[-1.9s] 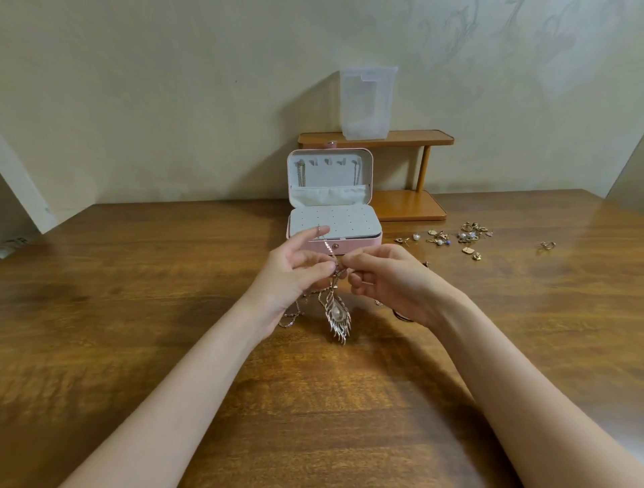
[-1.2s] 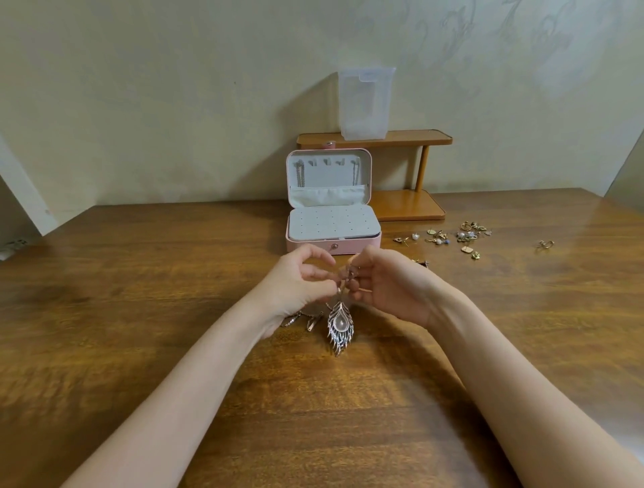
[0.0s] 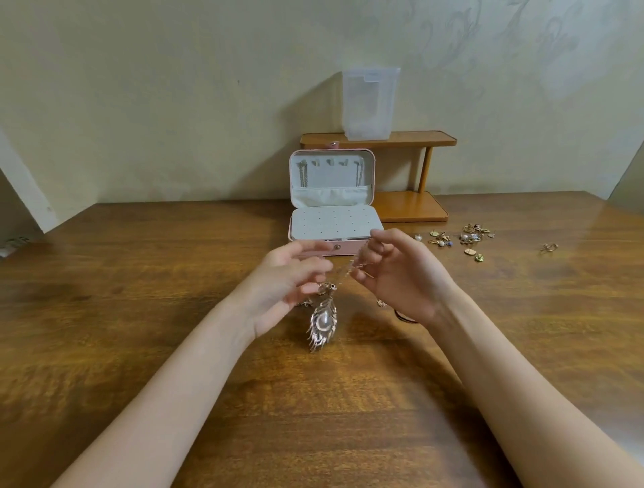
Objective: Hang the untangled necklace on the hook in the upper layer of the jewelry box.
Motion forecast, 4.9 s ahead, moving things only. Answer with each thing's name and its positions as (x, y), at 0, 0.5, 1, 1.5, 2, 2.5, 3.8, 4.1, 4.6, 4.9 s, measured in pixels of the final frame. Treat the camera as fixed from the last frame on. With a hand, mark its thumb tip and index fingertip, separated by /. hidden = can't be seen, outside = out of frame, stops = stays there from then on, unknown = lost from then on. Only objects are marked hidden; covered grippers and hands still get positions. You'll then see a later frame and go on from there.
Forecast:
silver feather pendant necklace: (323, 321) (316, 351) (315, 356) (334, 337) (332, 317) (338, 288) (322, 308) (328, 300) (316, 327) (317, 326)
left hand: (331, 268)/(332, 247) (305, 240)/(319, 271) (304, 231)/(339, 274) (285, 227)/(305, 254) (228, 227)/(266, 228) (255, 214)/(264, 199) (336, 284)/(333, 279) (329, 265)/(330, 269) (333, 268)/(335, 283) (323, 267)/(326, 280)
right hand: (363, 232)/(379, 249) (335, 266)/(346, 278) (335, 263)/(337, 282) (347, 258)/(363, 269) (398, 240)/(387, 241) (411, 222)/(394, 209) (373, 238)/(364, 206) (358, 253)/(344, 244) (337, 274)/(341, 276) (343, 269)/(344, 273)

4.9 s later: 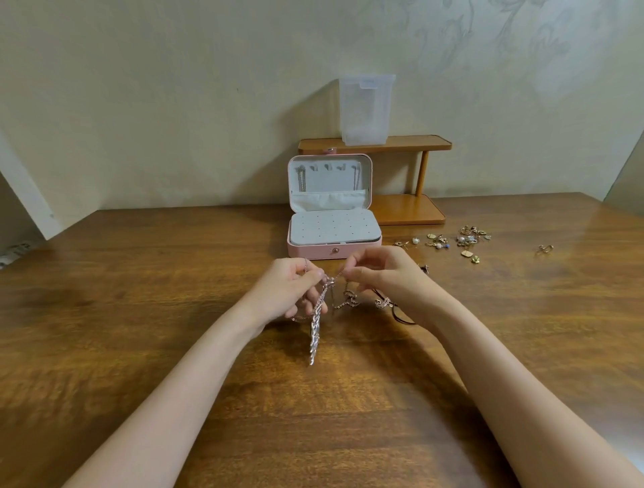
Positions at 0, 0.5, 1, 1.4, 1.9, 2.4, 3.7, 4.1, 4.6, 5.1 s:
silver feather pendant necklace: (316, 328) (304, 338) (293, 326) (280, 323) (289, 322) (291, 321) (324, 344) (320, 340) (309, 328) (322, 339)
left hand: (322, 270)/(324, 282) (319, 264)/(326, 276) (328, 277)/(329, 293) (338, 300)/(340, 304) (335, 301)/(332, 302) (334, 284)/(334, 298) (337, 295)/(334, 292) (318, 286)/(317, 280) (293, 240)/(302, 254) (270, 213)/(327, 249)
right hand: (341, 272)/(342, 276) (324, 287)/(317, 279) (334, 292)/(335, 298) (335, 308)/(348, 316) (341, 283)/(346, 288) (342, 290)/(339, 290) (351, 267)/(347, 262) (360, 251)/(364, 241) (361, 280)/(344, 288) (326, 320)/(321, 246)

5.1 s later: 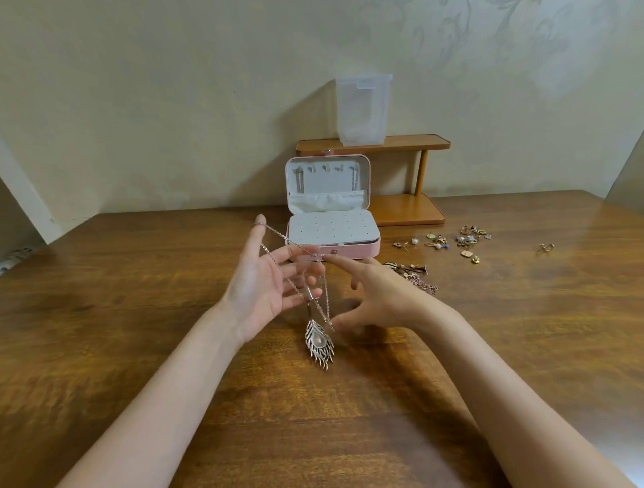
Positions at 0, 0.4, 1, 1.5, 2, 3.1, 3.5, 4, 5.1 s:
silver feather pendant necklace: (319, 342) (319, 342) (321, 326) (314, 330) (313, 349) (318, 337) (318, 337) (322, 340) (338, 301)
left hand: (265, 216)/(323, 252) (270, 215)/(330, 250) (252, 233)/(300, 251) (239, 220)/(284, 229) (240, 206)/(323, 233) (260, 247)/(275, 259) (285, 236)/(324, 255) (295, 230)/(333, 239) (257, 246)/(265, 262)
right hand: (323, 323)/(318, 248) (329, 277)/(329, 287) (369, 244)/(364, 259) (373, 235)/(355, 217) (367, 251)/(345, 219) (392, 227)/(396, 195) (342, 270)/(331, 261) (308, 281)/(305, 289) (376, 229)/(362, 203)

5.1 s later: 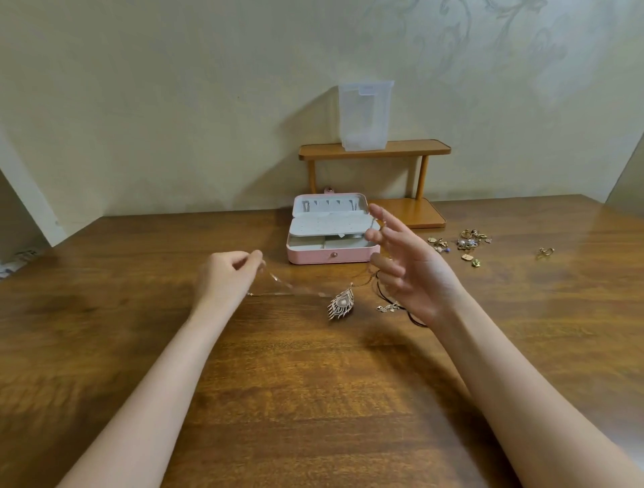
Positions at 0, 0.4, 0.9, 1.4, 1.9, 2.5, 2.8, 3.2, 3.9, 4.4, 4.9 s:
silver feather pendant necklace: (341, 304) (343, 307) (341, 306) (347, 313) stops
left hand: (261, 249)/(269, 265) (360, 290)/(369, 281) (320, 237)/(326, 250) (313, 240)/(327, 253) (306, 244)/(315, 256) (336, 272)/(337, 270) (334, 268)/(337, 272) (340, 280)/(344, 286) (334, 277)/(336, 281) (346, 292)/(345, 298) (332, 271)/(327, 276)
right hand: (378, 233)/(364, 207) (356, 243)/(337, 210) (377, 231)/(374, 228) (385, 225)/(380, 218) (352, 272)/(337, 273) (332, 283)/(326, 246) (338, 272)/(332, 273) (340, 275)/(344, 288) (336, 281)/(334, 285) (338, 286)/(346, 297) (326, 283)/(338, 290)

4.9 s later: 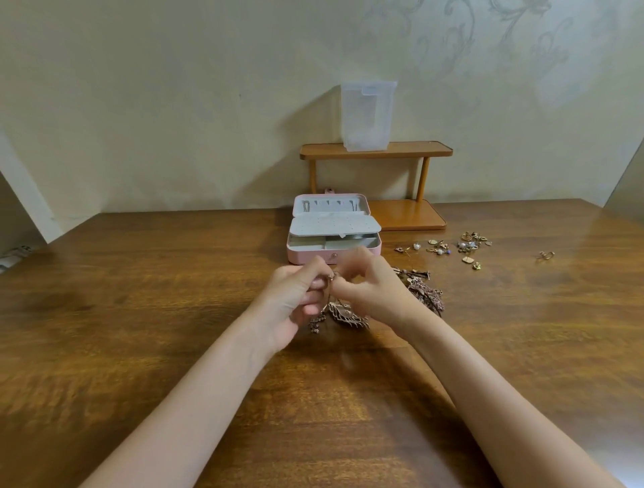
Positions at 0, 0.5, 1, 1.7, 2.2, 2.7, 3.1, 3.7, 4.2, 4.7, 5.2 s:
left hand: (334, 272)/(329, 277) (328, 275)/(322, 281) (320, 255)/(321, 247) (308, 248)/(324, 266) (319, 242)/(335, 269) (320, 250)/(348, 267) (320, 240)/(357, 266) (322, 243)/(341, 263) (300, 260)/(315, 265) (287, 230)/(315, 248) (292, 259)/(299, 240)
right hand: (327, 284)/(340, 292) (358, 256)/(354, 267) (355, 255)/(348, 249) (354, 274)/(369, 255) (344, 292)/(318, 259) (343, 253)/(318, 258) (351, 262)/(334, 259) (314, 303)/(320, 312) (379, 239)/(387, 247) (382, 249)/(380, 241) (384, 216)/(369, 187)

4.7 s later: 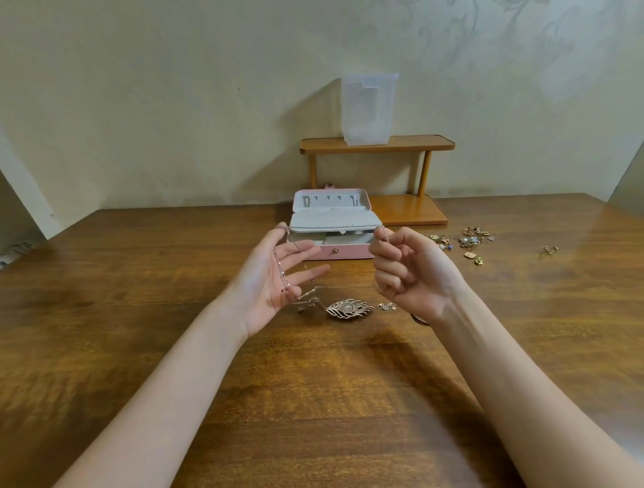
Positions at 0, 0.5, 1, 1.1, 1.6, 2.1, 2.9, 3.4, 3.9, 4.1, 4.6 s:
silver feather pendant necklace: (348, 309) (347, 308) (360, 299) (361, 300) (357, 310) (360, 315) (220, 293) (260, 270) (349, 256) (349, 230) (367, 223)
left hand: (286, 225)/(315, 244) (292, 254)/(299, 235) (269, 222)/(279, 198) (270, 210)/(280, 190) (333, 50)/(354, 41) (361, 155)/(362, 182) (274, 49)/(283, 75) (308, 72)/(292, 107) (300, 48)/(311, 71) (283, 141)/(298, 154) (316, 248)/(321, 258)
right hand: (383, 244)/(381, 236) (385, 211)/(370, 181) (370, 80)/(352, 56) (371, 40)/(356, 49) (318, 140)/(310, 130) outside (336, 209)/(330, 211) (262, 127)/(245, 124) (284, 99)/(287, 118) (337, 74)/(339, 90) (344, 113)/(347, 126)

